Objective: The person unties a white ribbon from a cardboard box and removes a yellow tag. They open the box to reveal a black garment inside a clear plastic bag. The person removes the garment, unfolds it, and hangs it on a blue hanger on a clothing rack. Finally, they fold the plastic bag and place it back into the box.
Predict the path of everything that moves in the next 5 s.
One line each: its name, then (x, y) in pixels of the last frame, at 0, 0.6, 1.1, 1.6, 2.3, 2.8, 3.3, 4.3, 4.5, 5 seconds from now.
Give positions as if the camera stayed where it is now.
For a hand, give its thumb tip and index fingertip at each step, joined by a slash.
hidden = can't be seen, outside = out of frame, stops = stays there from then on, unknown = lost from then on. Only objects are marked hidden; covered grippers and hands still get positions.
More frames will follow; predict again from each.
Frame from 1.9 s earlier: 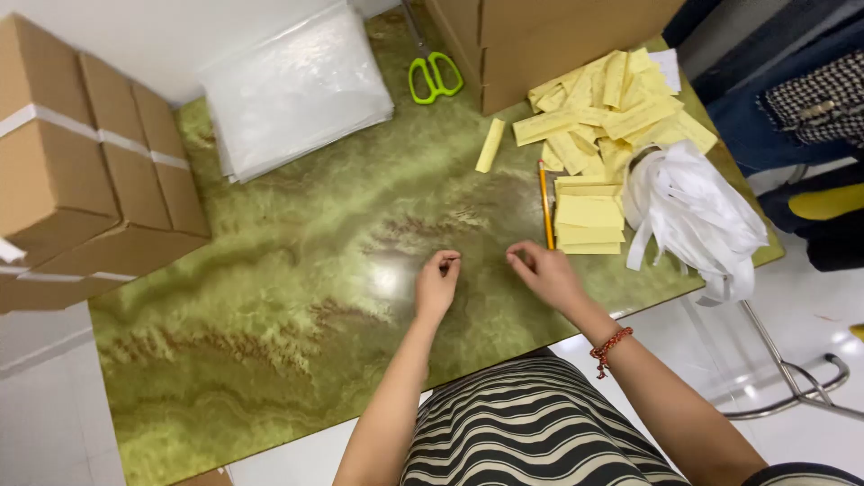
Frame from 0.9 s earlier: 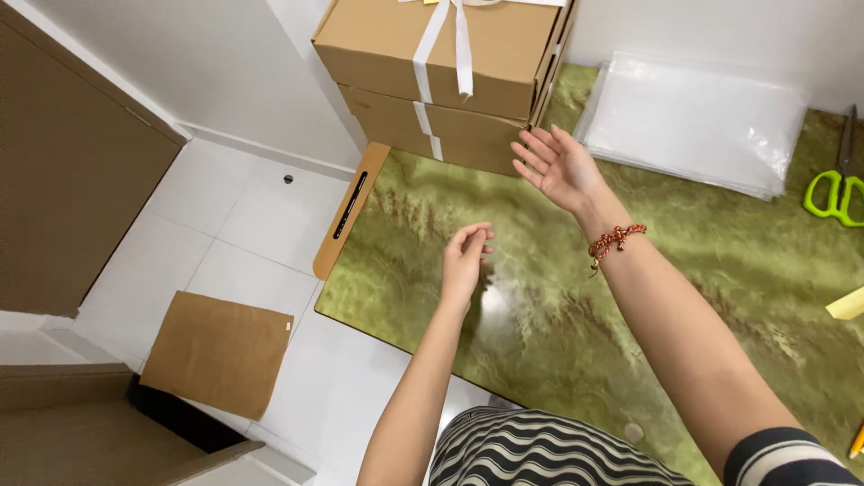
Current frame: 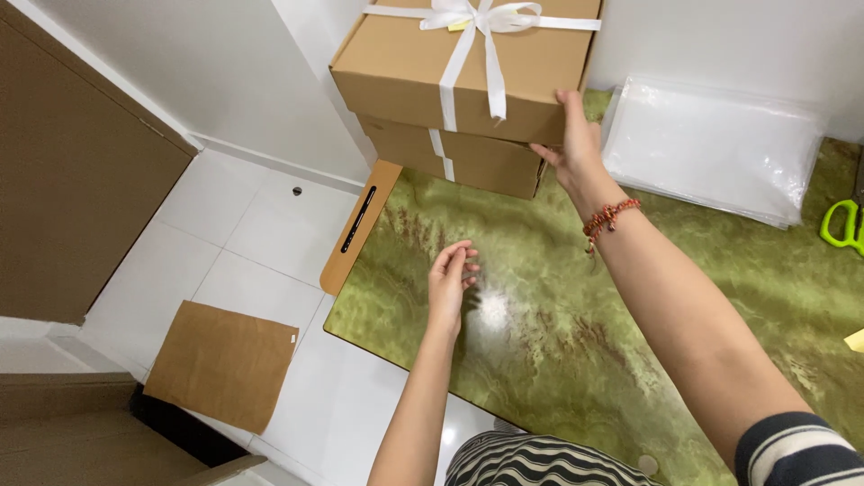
brown cardboard box: (467, 65) (614, 214) (612, 308) (598, 318) (609, 326) stops
white ribbon: (477, 22) (615, 214) (616, 307) (605, 327) (619, 345) stops
yellow paper tag: (459, 24) (634, 220) (626, 310) (610, 320) (612, 314) (655, 293) (649, 320) (636, 313) (630, 308) (647, 325)
left hand: (463, 251)/(471, 244) (463, 273)/(472, 262) (495, 321)/(482, 309) (507, 322)/(479, 294) (593, 367)/(597, 338) (587, 361)/(594, 338) (629, 333)/(631, 310) (631, 313)/(622, 293) (620, 301)/(615, 286) (639, 312)/(627, 313)
right hand: (559, 93)/(555, 99) (797, 311)/(769, 290) (759, 408)/(731, 389) (665, 305)/(663, 290) (614, 321)/(621, 301) (684, 302)/(690, 292) (665, 311)/(666, 297) (644, 296)/(642, 276) (634, 314)/(638, 286) (655, 315)/(636, 311)

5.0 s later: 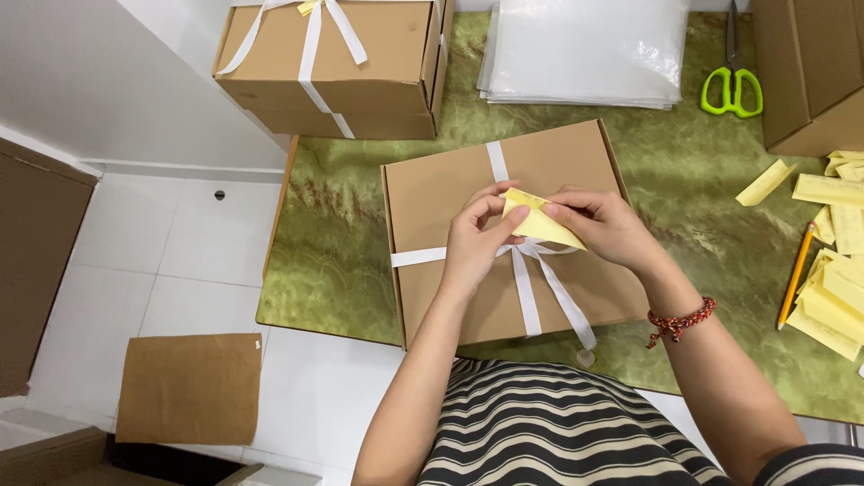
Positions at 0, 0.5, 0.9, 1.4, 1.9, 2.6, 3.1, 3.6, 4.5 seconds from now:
yellow paper tag: (540, 220) (525, 203) (531, 201) (543, 213) (545, 214) (545, 217) (543, 219) (540, 223) (545, 247)
left hand: (527, 209)/(521, 215) (510, 181)/(513, 195) (498, 187)/(490, 181) (530, 216)/(525, 197) (528, 213)/(523, 197) (525, 212)/(522, 200) (525, 216)/(522, 203) (525, 213)/(523, 205) (526, 230)/(527, 227)
right hand: (549, 210)/(532, 211) (545, 234)/(522, 190) (553, 212)/(534, 194) (565, 213)/(547, 207) (559, 216)/(555, 189) (557, 201)/(551, 201) (553, 207)/(550, 201) (553, 211)/(548, 207) (556, 233)/(554, 237)

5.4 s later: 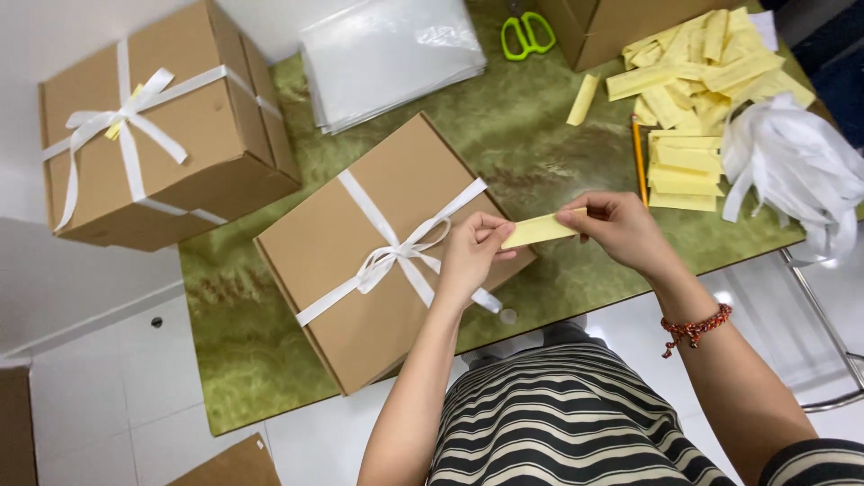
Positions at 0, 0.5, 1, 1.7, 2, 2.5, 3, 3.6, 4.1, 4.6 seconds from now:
white ribbon: (398, 252) (398, 252) (398, 252) (398, 252) (398, 258) (392, 256) (388, 262) (407, 242) stops
yellow paper tag: (541, 229) (671, 221) (672, 189) (681, 160) stops
left hand: (508, 226)/(510, 223) (633, 217)/(632, 216) (591, 213)/(594, 206) (369, 291)/(368, 286) (374, 304)/(357, 291) (365, 293)/(342, 286) (291, 362)/(258, 380) (380, 248)/(373, 237) (414, 247)/(393, 253) (396, 209)/(378, 200)
right hand: (560, 219)/(557, 214) (703, 212)/(703, 210) (703, 186)/(707, 189) (491, 220)/(490, 214) (424, 272)/(429, 258) (430, 256)/(435, 251) (434, 250)/(439, 247) (519, 157)/(517, 137) (430, 277)/(436, 264) (453, 244)/(449, 251)

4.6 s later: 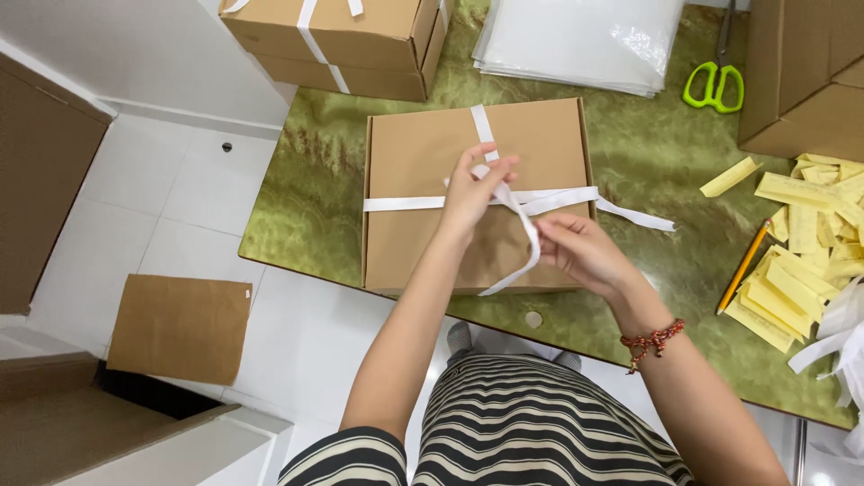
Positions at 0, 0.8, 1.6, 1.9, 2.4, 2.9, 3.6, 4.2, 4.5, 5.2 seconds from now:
brown cardboard box: (481, 197) (481, 197) (481, 197) (481, 197) (481, 197) (478, 198) (488, 190) (522, 176) (526, 181) (504, 215)
white ribbon: (505, 197) (512, 200) (505, 200) (496, 197) (420, 204) (439, 203) (470, 181) (498, 168) (508, 162) (373, 199)
left hand: (509, 162)/(495, 146) (508, 158)/(495, 145) (510, 187)/(493, 178) (478, 156)/(472, 157) (307, 133)/(301, 131) (353, 212)/(336, 205) (379, 201)/(366, 205) (427, 219)/(398, 219) (453, 182)/(444, 169) (370, 142)/(364, 131)
right hand: (538, 223)/(529, 227) (642, 247)/(641, 233) (540, 228)/(549, 205) (539, 227)/(550, 203) (542, 220)/(549, 204) (549, 213)/(563, 188) (604, 213)/(650, 190) (539, 221)/(531, 236) (540, 223)/(536, 234) (583, 208)/(575, 219)

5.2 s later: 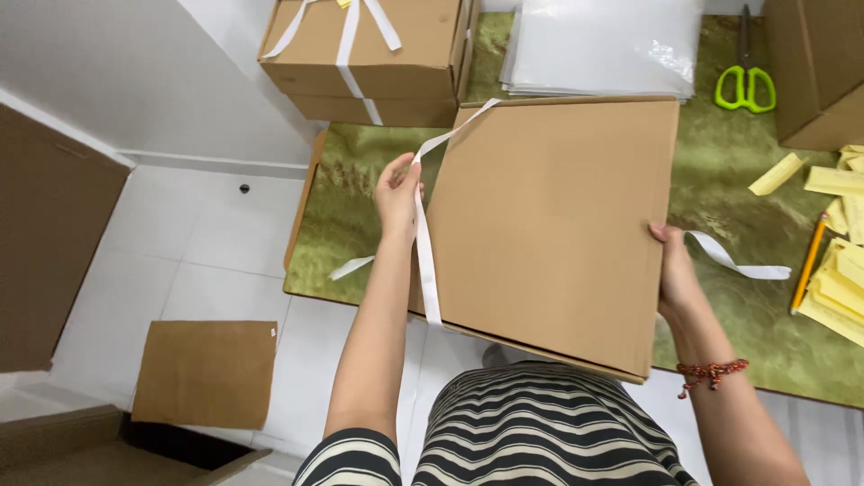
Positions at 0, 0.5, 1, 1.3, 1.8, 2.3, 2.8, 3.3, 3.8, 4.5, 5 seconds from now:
brown cardboard box: (547, 229) (602, 223) (648, 167) (634, 173) (598, 165) (563, 152) stops
white ribbon: (421, 223) (385, 273) (449, 240) (459, 229) (415, 287) (422, 361) (420, 430) (369, 438) outside (304, 457) (317, 435)
left hand: (419, 166)/(412, 156) (316, 206)/(305, 190) (410, 216)/(404, 206) (477, 256)/(464, 233) (415, 293)/(409, 289) (422, 374)/(417, 371) (384, 419)/(377, 412) (346, 434)/(345, 442) outside outside/(219, 483) outside/(245, 468)
right hand: (647, 214)/(632, 227) (711, 219)/(680, 220) (694, 209)/(685, 209) (678, 205)/(662, 217) (635, 228)/(624, 242) (625, 298)/(610, 315) (534, 405)/(524, 400) (409, 408)/(401, 404) (343, 460)/(335, 439) (363, 451)/(357, 440) (433, 378)/(422, 379)

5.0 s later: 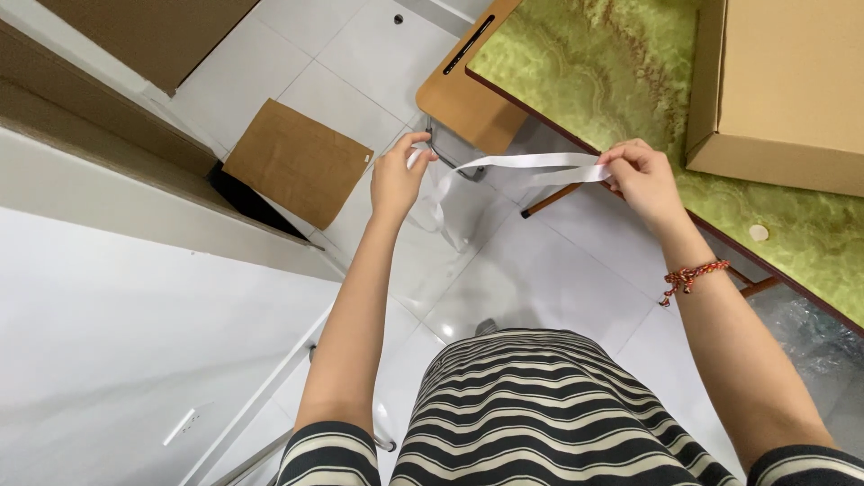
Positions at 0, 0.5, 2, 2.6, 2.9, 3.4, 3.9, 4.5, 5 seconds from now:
white ribbon: (479, 165) (477, 161) (471, 160) (454, 173) (431, 173) (434, 200) (429, 229) (436, 179) (433, 181)
left hand: (429, 154)/(431, 140) (473, 105)/(491, 94) (416, 140)/(410, 109) (444, 113)/(462, 123) (423, 108)/(458, 117) (410, 156)/(416, 161) (412, 134)/(433, 122) (423, 108)/(454, 90) (407, 107)/(431, 86)
right hand: (611, 165)/(599, 161) (530, 172)/(499, 170) (537, 125)/(512, 108) (503, 185)/(491, 171) (448, 221)/(444, 207) (465, 178)/(456, 184) (497, 170)/(487, 144) (457, 120)/(433, 152) (441, 169)/(430, 182)

